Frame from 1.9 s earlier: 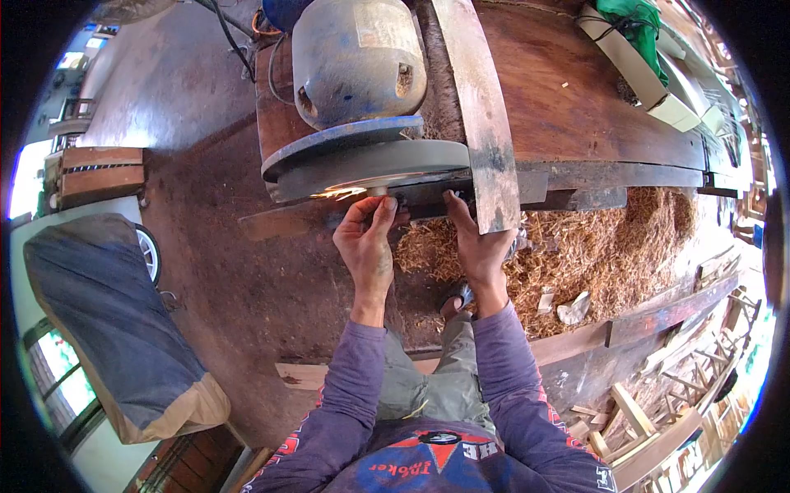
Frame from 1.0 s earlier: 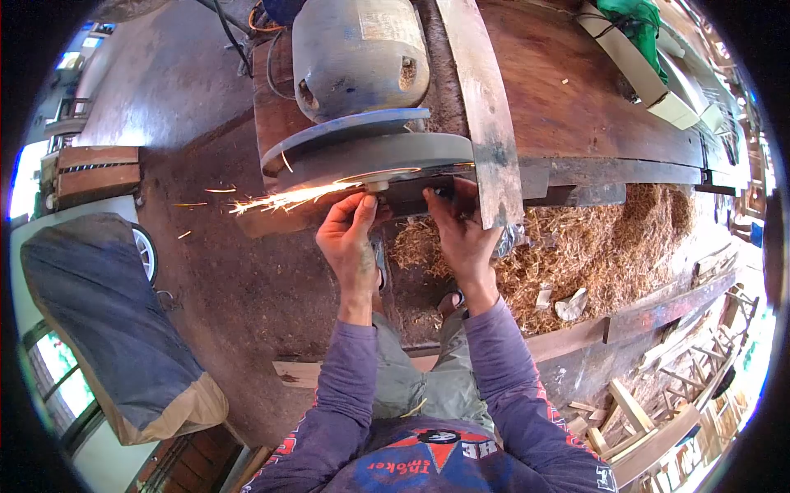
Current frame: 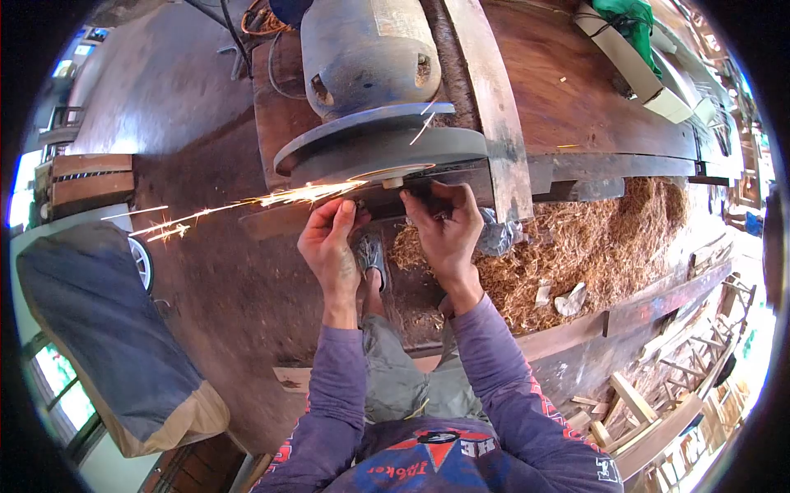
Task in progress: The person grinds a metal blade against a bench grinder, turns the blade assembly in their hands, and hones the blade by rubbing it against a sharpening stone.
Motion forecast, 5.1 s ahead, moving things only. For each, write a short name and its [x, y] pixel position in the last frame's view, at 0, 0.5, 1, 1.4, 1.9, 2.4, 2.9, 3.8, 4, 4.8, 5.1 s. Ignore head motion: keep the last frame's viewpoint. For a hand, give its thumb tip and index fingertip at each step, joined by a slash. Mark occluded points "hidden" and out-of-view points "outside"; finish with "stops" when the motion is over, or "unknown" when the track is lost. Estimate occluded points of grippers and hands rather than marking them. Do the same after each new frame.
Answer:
planer blade in black and silver sharpening jig: [383, 203] [378, 202] [396, 197] [414, 192] [426, 190] [462, 222] [621, 384] [603, 481] [603, 477] [600, 460] [597, 459]
left hand: [346, 204]/[343, 201] [339, 206]/[339, 202] [355, 202]/[355, 199] [374, 199]/[371, 195] [389, 195]/[385, 193] [435, 225]/[430, 214] [592, 415]/[596, 415] outside outside outside outside
right hand: [406, 198]/[431, 190] [402, 197]/[425, 190] [418, 198]/[439, 190] [435, 195]/[451, 185] [450, 194]/[468, 173] [499, 219]/[517, 208] [624, 380]/[642, 365] [616, 475]/[643, 432] [617, 472]/[641, 428] [606, 442]/[625, 405] [600, 436]/[620, 401]

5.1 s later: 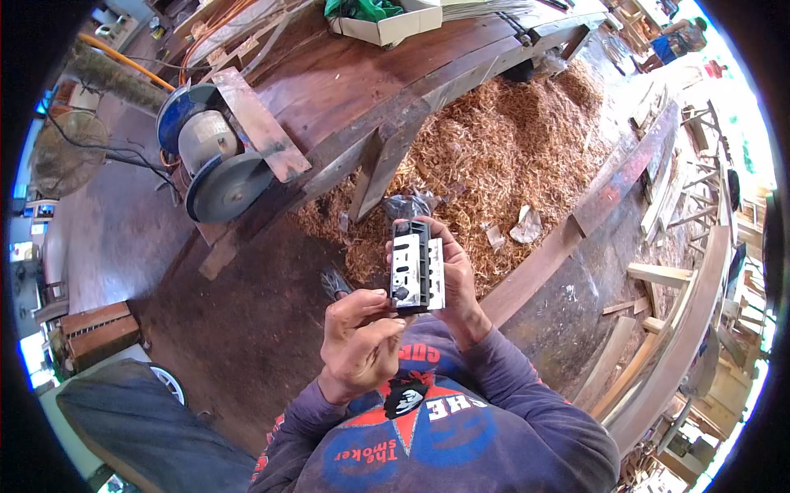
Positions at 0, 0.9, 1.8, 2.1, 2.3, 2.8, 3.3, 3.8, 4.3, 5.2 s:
planer blade in black and silver sharpening jig: [416, 267] [405, 252] [406, 242] [405, 243] [402, 243] [396, 246] [394, 238] [387, 233] [385, 229] [369, 227]
left hand: [401, 319]/[397, 321] [394, 303]/[381, 305] [391, 300]/[368, 292] [393, 302]/[363, 293] [393, 302]/[363, 294] [389, 310]/[360, 300] [381, 301]/[349, 293] [377, 297]/[343, 287] [372, 280]/[348, 262] [358, 276]/[328, 256]
right hand: [419, 252]/[416, 216] [413, 243]/[408, 210] [415, 221]/[411, 185] stops

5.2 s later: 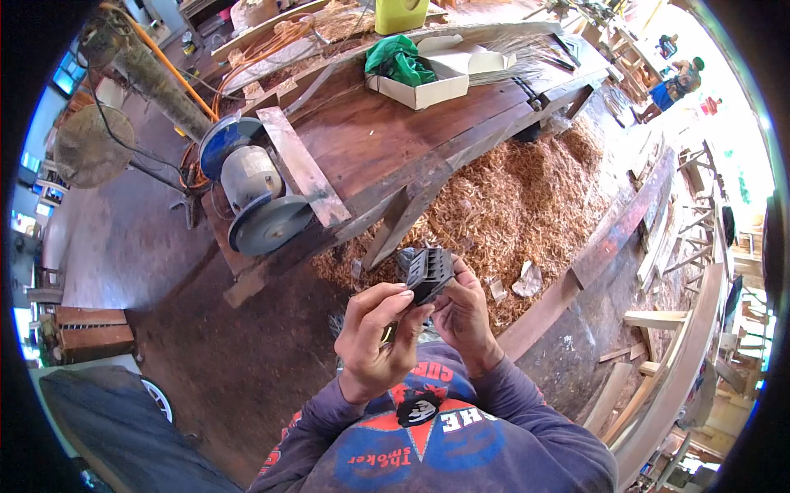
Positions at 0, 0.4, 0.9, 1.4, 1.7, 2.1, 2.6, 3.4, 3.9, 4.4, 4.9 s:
planer blade in black and silver sharpening jig: [428, 275] [426, 272] [429, 271] [420, 272] [371, 278] [281, 261] [270, 245] [269, 242] [270, 239] [284, 230] [289, 225]
left hand: [422, 311]/[406, 294] [417, 306]/[402, 293] [422, 307]/[405, 293] [416, 306]/[401, 297] [351, 310]/[340, 305] [269, 279]/[265, 277] [259, 262]/[254, 261] [256, 260]/[252, 258] [257, 256]/[253, 254] [273, 245]/[266, 246] [277, 241]/[272, 241]
right hand: [442, 272]/[436, 253] [445, 264]/[437, 248] [445, 262]/[436, 245] [443, 266]/[437, 249] [397, 273]/[406, 256] [295, 252]/[307, 237] [281, 241]/[292, 229] [279, 238]/[290, 226] [281, 236]/[292, 224] [297, 223]/[307, 212] [302, 218]/[312, 212]

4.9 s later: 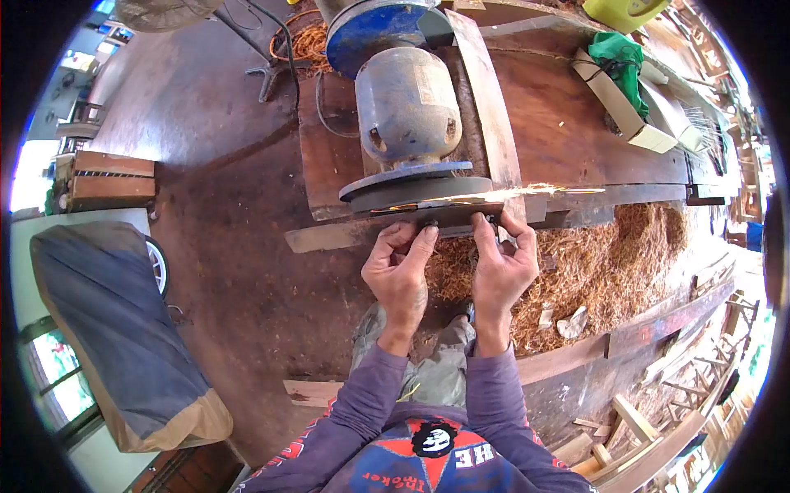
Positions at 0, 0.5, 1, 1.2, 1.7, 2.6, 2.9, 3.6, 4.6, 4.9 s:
planer blade in black and silver sharpening jig: [457, 217] [458, 218] [445, 218] [438, 219] [430, 221] [410, 223] [437, 220] [459, 216] [424, 222] [416, 222]
left hand: [427, 232]/[418, 227] [428, 231]/[419, 226] [415, 232]/[407, 226] [407, 234]/[399, 226] [397, 235]/[391, 227] [377, 238]/[372, 228] [403, 234]/[396, 226] [430, 231]/[423, 226] [392, 236]/[387, 228] [384, 237]/[380, 231]
right hand: [481, 219]/[498, 217] [482, 221]/[499, 218] [469, 218]/[490, 216] [462, 222]/[485, 219] [454, 222]/[476, 217] [434, 225]/[457, 220] [462, 221]/[483, 217] [483, 220]/[501, 218] [451, 224]/[473, 221] [441, 224]/[465, 222]

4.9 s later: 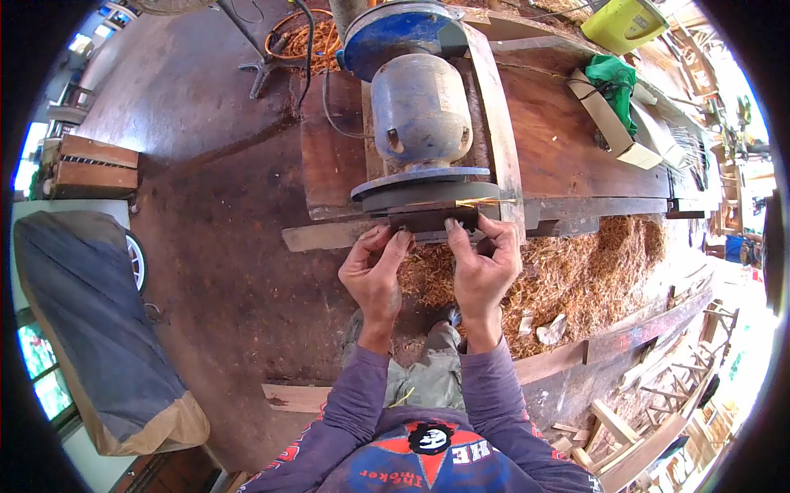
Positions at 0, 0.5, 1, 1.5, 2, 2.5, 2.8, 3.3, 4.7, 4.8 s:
planer blade in black and silver sharpening jig: [430, 223] [432, 224] [462, 222] [470, 221] [449, 222] [437, 223] [425, 224] [412, 361] [549, 442] [549, 442]
left hand: [397, 236]/[392, 230] [396, 236]/[391, 228] [433, 233]/[426, 226] [442, 232]/[436, 227] [418, 234]/[413, 228] [403, 235]/[398, 227] [393, 237]/[388, 228] [363, 373]/[351, 382] [523, 478]/outside [524, 478]/outside
right hand: [455, 226]/[477, 224] [455, 225]/[477, 224] [486, 222]/[503, 222] [492, 223]/[508, 223] [473, 224]/[494, 223] [462, 225]/[483, 225] [451, 227]/[474, 224] [434, 369]/[473, 346] [551, 423]/[569, 397] [553, 425]/[569, 398]

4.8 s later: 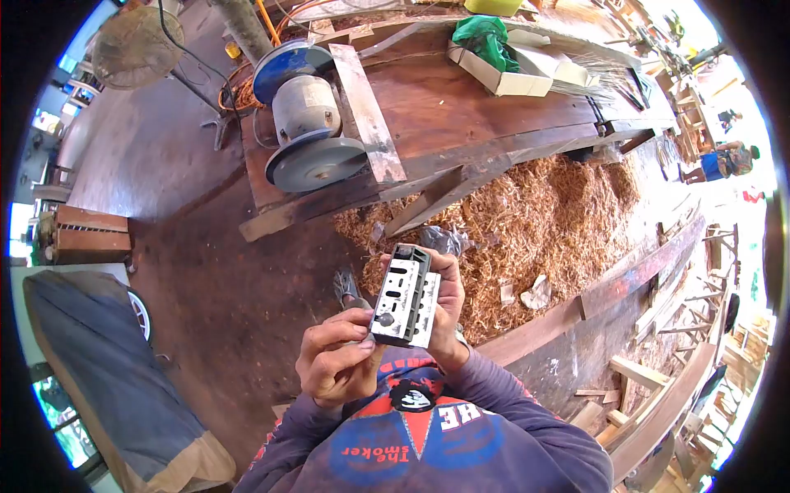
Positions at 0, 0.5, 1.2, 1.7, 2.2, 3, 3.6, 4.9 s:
planer blade in black and silver sharpening jig: [405, 296] [409, 296] [411, 292] [404, 286] [404, 281] [409, 288] [401, 281] [331, 206]
left hand: [390, 339]/[363, 348] [396, 339]/[369, 345] [400, 336]/[365, 332] [397, 332]/[368, 321] [397, 330]/[364, 318] [399, 336]/[366, 333] [395, 329]/[363, 317] [308, 225]/[301, 216]
right hand: [413, 285]/[423, 257] [413, 291]/[424, 256] [421, 273]/[422, 251] [406, 272]/[407, 252] [412, 268]/[413, 247] [417, 271]/[423, 246] [415, 271]/[416, 246] [352, 206]/[363, 190]

